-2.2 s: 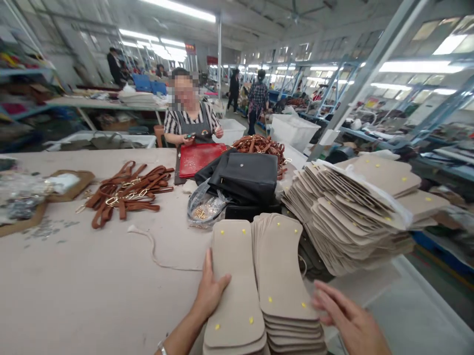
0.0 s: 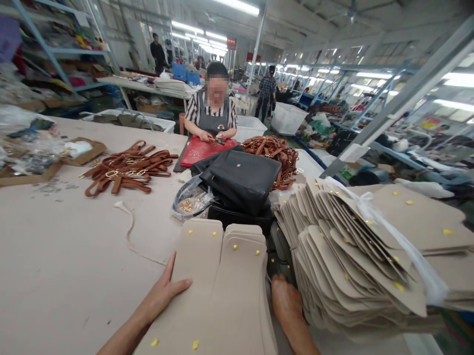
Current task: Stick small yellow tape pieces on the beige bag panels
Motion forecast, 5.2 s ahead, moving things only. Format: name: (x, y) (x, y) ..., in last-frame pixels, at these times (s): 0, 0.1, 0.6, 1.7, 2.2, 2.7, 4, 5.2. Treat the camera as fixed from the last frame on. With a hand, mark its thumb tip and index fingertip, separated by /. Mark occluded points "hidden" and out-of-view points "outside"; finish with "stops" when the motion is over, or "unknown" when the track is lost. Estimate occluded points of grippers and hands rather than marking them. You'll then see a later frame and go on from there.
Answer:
stack of beige panels with yellow tape: (215, 296) (215, 294) (213, 300) (216, 282) (216, 281) (215, 268) (209, 298) (209, 298)
beige tying string: (133, 249) (135, 246) (287, 273) (170, 259) (167, 262) (166, 262) (192, 256) (218, 282)
left hand: (189, 274)/(176, 251) (190, 274)/(177, 251) (190, 275)/(178, 250) (156, 276)/(165, 254) (138, 270)/(138, 264) (139, 265)/(137, 261) (198, 299)/(202, 291) (198, 290)/(205, 302)
right hand: (278, 283)/(275, 285) (279, 282)/(276, 287) (291, 285)/(291, 274) (189, 290)/(167, 288) (188, 290)/(169, 288) (194, 289)/(169, 289) (165, 299)/(160, 293) (225, 279)/(214, 275)

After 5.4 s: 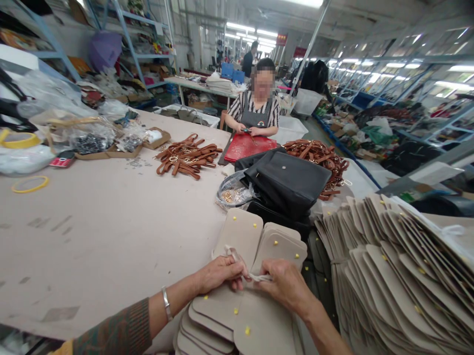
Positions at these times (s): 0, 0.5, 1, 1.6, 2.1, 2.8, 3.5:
beige tying string: (248, 275) (247, 270) (246, 268) (248, 266) (244, 266) (222, 255) (230, 256)
left hand: (244, 264)/(248, 278) (230, 244)/(233, 251) (234, 238)/(236, 250) (228, 232)/(223, 240) (224, 234)/(219, 242) (225, 234)/(220, 242) (221, 232)/(217, 240)
right hand: (258, 281)/(263, 280) (284, 295)/(293, 315) (279, 259)/(273, 275) (297, 265)/(295, 284) (289, 267)/(291, 284) (237, 257)/(233, 271) (255, 257)/(258, 277)

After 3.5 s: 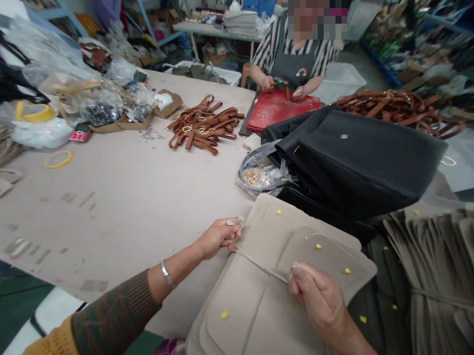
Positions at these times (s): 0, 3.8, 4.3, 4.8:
beige tying string: (256, 262) hidden hidden (301, 239)

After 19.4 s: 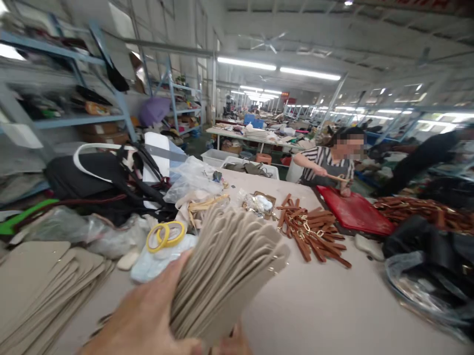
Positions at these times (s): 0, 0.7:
stack of beige panels with metal studs: (222, 276) (252, 265)
left hand: (187, 334)/(191, 250) (255, 254)/(258, 233)
right hand: (212, 339)/(207, 326) (250, 269)/(248, 263)

